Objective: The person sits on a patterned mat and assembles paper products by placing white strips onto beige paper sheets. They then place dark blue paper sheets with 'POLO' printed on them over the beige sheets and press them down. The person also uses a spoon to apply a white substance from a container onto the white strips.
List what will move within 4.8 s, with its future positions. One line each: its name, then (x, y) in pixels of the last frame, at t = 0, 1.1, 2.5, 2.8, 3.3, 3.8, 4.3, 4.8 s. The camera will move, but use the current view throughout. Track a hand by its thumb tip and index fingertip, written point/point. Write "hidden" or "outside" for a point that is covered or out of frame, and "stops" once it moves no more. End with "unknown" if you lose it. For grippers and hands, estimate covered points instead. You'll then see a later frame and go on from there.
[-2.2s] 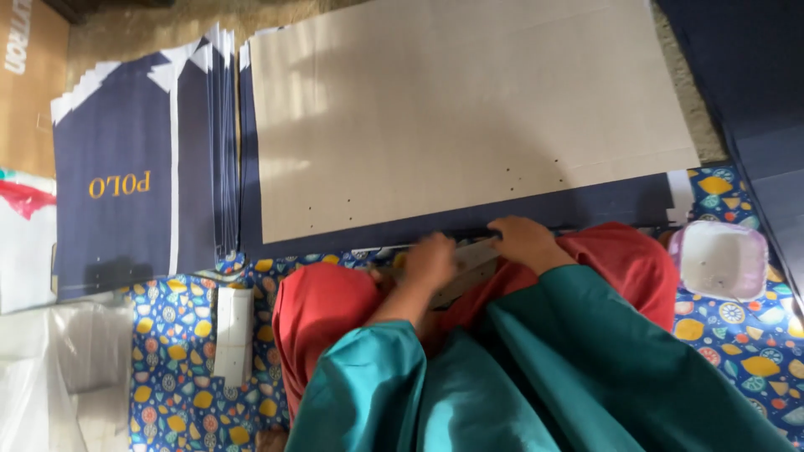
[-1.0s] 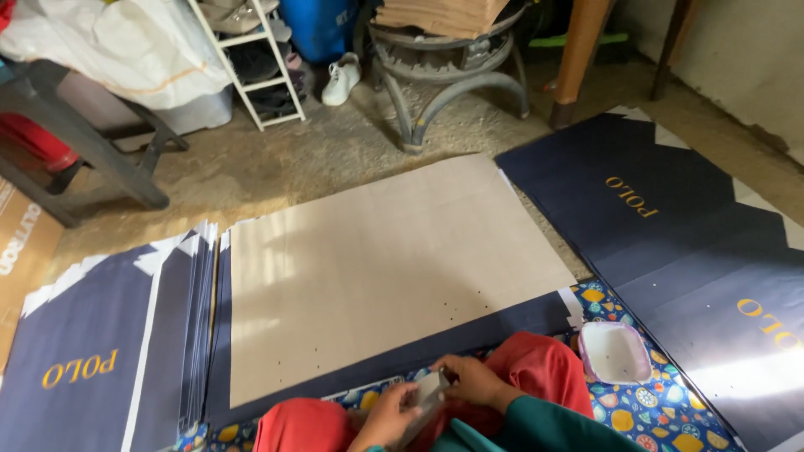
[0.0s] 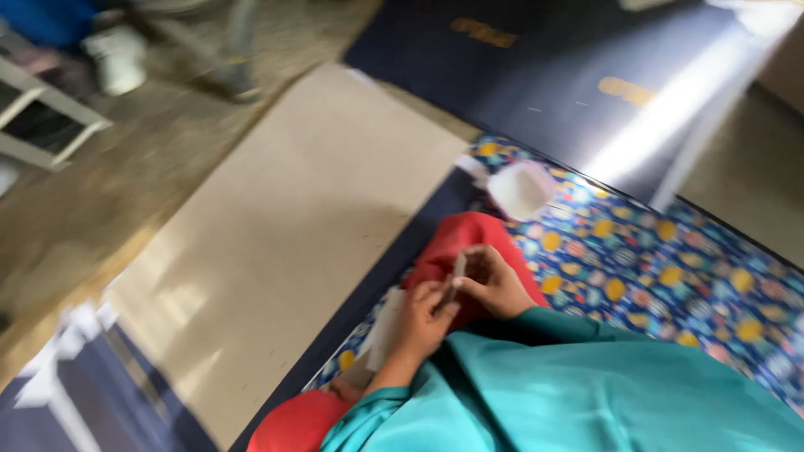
white cardboard strip with holes: (455, 279) (494, 285) (480, 256) stops
small metal spoon: hidden hidden (538, 199) (541, 207) (546, 213) (554, 209) (562, 213) (569, 214)
left hand: (457, 306)/(453, 294) (484, 287)/(482, 276) (452, 290)/(439, 274) stops
right hand: (448, 283)/(459, 253) (497, 258)/(518, 234) (550, 200)/(550, 197) (550, 209)/(551, 206) (556, 213)/(560, 212) (571, 201)/(572, 203) (582, 208)/(581, 219) (593, 206)/(594, 214)

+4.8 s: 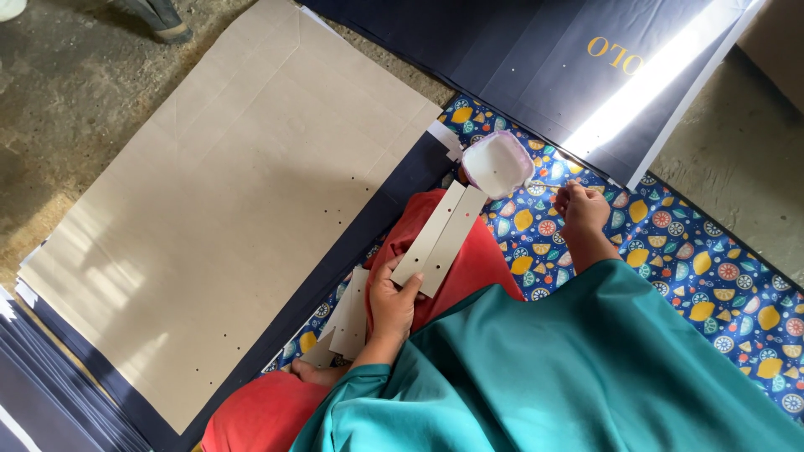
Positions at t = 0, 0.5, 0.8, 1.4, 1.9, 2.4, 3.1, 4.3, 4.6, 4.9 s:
white cardboard strip with holes: (452, 241) (453, 240) (450, 243) (442, 248) (438, 249) (436, 250) (435, 265) stops
white cardboard strip with holes: (428, 232) (429, 233) (427, 232) (424, 235) (416, 236) (415, 239) (412, 249) stops
small metal spoon: (546, 187) (551, 184) (541, 186) (470, 217) (469, 233) (440, 268) (435, 238) (432, 263) (451, 239) (431, 267)
left hand: (421, 273)/(405, 256) (420, 274)/(406, 256) (414, 274)/(404, 260) (415, 278)/(401, 256) (407, 279)/(394, 256) (400, 283)/(387, 255) (397, 288)/(390, 266) stops
right hand: (572, 179)/(572, 188) (578, 176)/(575, 189) (564, 178)/(568, 189) (497, 210)/(498, 214) (492, 223)/(492, 229) (463, 259)/(464, 261) (460, 230)/(460, 231) (456, 264)/(453, 267) (473, 240)/(469, 241) (453, 266)/(449, 266)

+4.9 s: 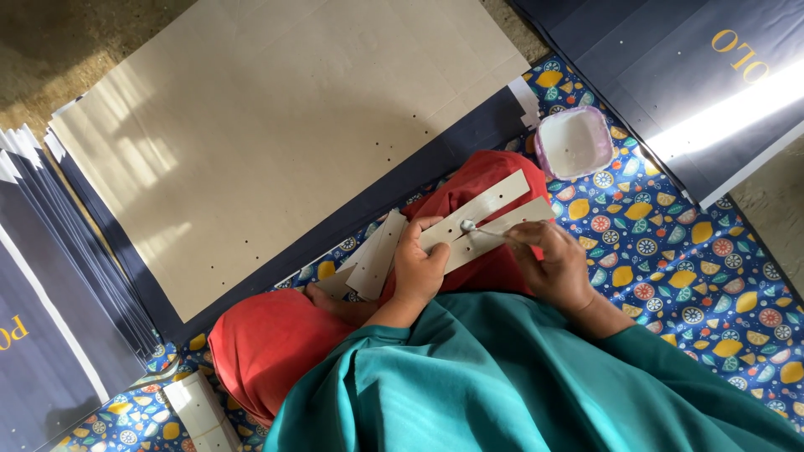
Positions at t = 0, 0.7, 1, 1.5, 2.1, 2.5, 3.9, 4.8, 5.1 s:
small metal spoon: (489, 234) (479, 225) (479, 236) (511, 203) (483, 236) (496, 240) (533, 229) (502, 244) (528, 233)
right hand: (512, 239)/(510, 238) (499, 233)/(498, 234) (500, 242)/(501, 242) (534, 207)/(533, 210) (507, 242)/(505, 245) (519, 244)/(519, 247) (555, 233)/(560, 236) (524, 255)/(523, 257) (556, 239)/(552, 242)

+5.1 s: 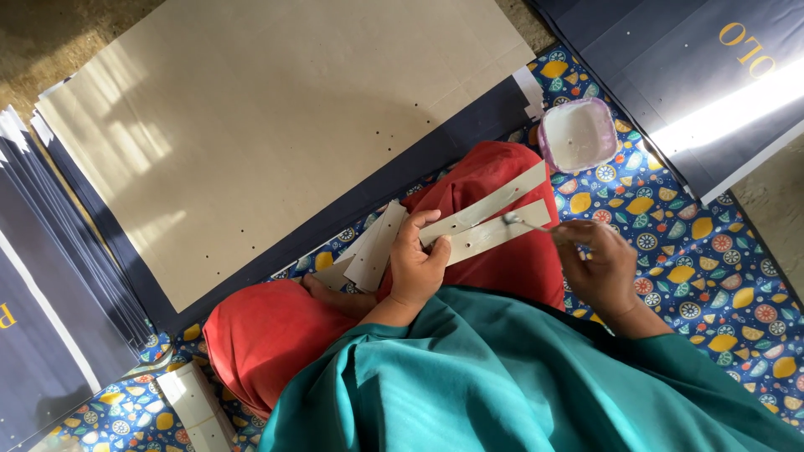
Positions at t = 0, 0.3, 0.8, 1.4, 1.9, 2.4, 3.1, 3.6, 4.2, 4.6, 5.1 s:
white cardboard strip with holes: (494, 232) (493, 232) (493, 231) (483, 215) (404, 159) (405, 151) (408, 144) (384, 140) (412, 129) (417, 138) (417, 138)
white cardboard strip with holes: (485, 206) (484, 205) (484, 205) (464, 188) (358, 149) (363, 143) (372, 140) (364, 148) (293, 142) (324, 124) (326, 125)
small metal spoon: (531, 226) (528, 240) (517, 235) (608, 197) (603, 179) (599, 165) (599, 165) (599, 165) hidden hidden hidden
left hand: (443, 238)/(438, 214) (442, 236)/(436, 212) (441, 238)/(435, 213) (427, 227)/(417, 208) (353, 216)/(345, 209) (372, 209)/(366, 205) (382, 191)/(383, 197) (383, 189)/(385, 198) (346, 180)/(335, 160) (391, 159)/(360, 139) (391, 159)/(360, 141)
right hand: (560, 232)/(556, 235) (551, 248)/(551, 252) (547, 242)/(545, 247) (620, 193)/(622, 205) (609, 164)/(639, 156) (397, 219)/(384, 201) (379, 217)/(386, 197) (392, 209)/(395, 198) (454, 121)/(434, 103) (458, 124)/(440, 111) (456, 124)/(440, 112)

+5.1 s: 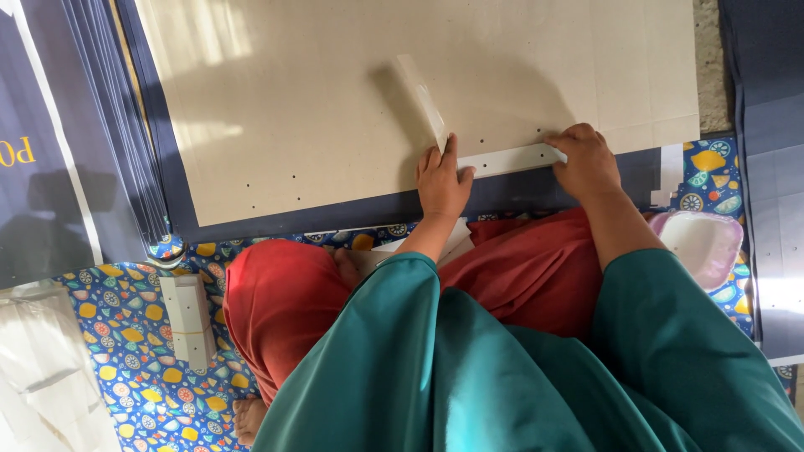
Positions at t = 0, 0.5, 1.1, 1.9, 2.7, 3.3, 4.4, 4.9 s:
white cardboard strip with holes: (422, 100) (418, 105) (418, 105) (416, 104) (418, 105) (418, 105) (415, 108) (360, 147)
left hand: (471, 167)/(451, 135) (471, 168)/(449, 135) (470, 167)/(449, 135) (471, 167)/(449, 135) (470, 165)/(448, 133) (471, 168)/(449, 134) (464, 167)/(448, 136) (386, 208)/(389, 193)
right hand: (559, 164)/(548, 142) (563, 155)/(568, 134) (562, 157)/(566, 136) (563, 155)/(567, 136) (565, 155)/(568, 138) (566, 156)/(568, 138) (513, 181)/(497, 162) (547, 163)/(544, 144)

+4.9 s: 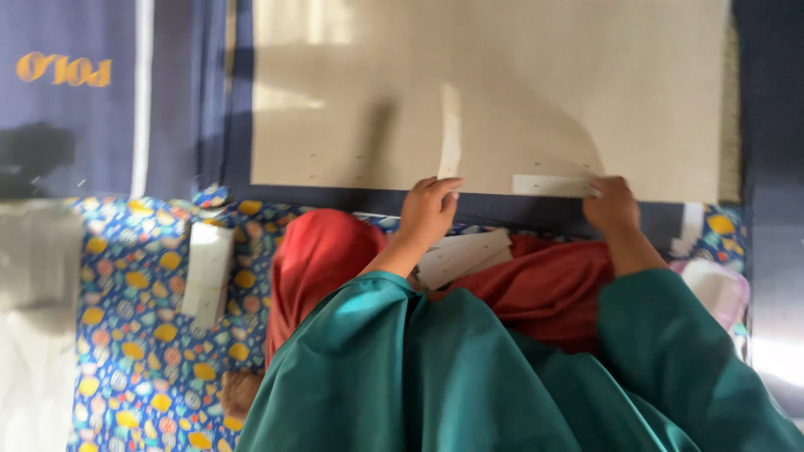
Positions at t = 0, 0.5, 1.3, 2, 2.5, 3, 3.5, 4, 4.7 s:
white cardboard strip with holes: (557, 186) (559, 168) stops
white cardboard strip with holes: (450, 133) (434, 141) (487, 133) (401, 178) stops
left hand: (456, 194)/(463, 180) (430, 229)/(425, 232) (316, 173)/(310, 156) (340, 182)/(343, 154) (352, 179)/(345, 159) stops
right hand: (591, 196)/(589, 181) (438, 203)/(431, 218) (506, 174)/(516, 171) (431, 188)/(430, 165) (426, 189)/(422, 164) (427, 189)/(421, 164) (444, 187)/(439, 176) stops

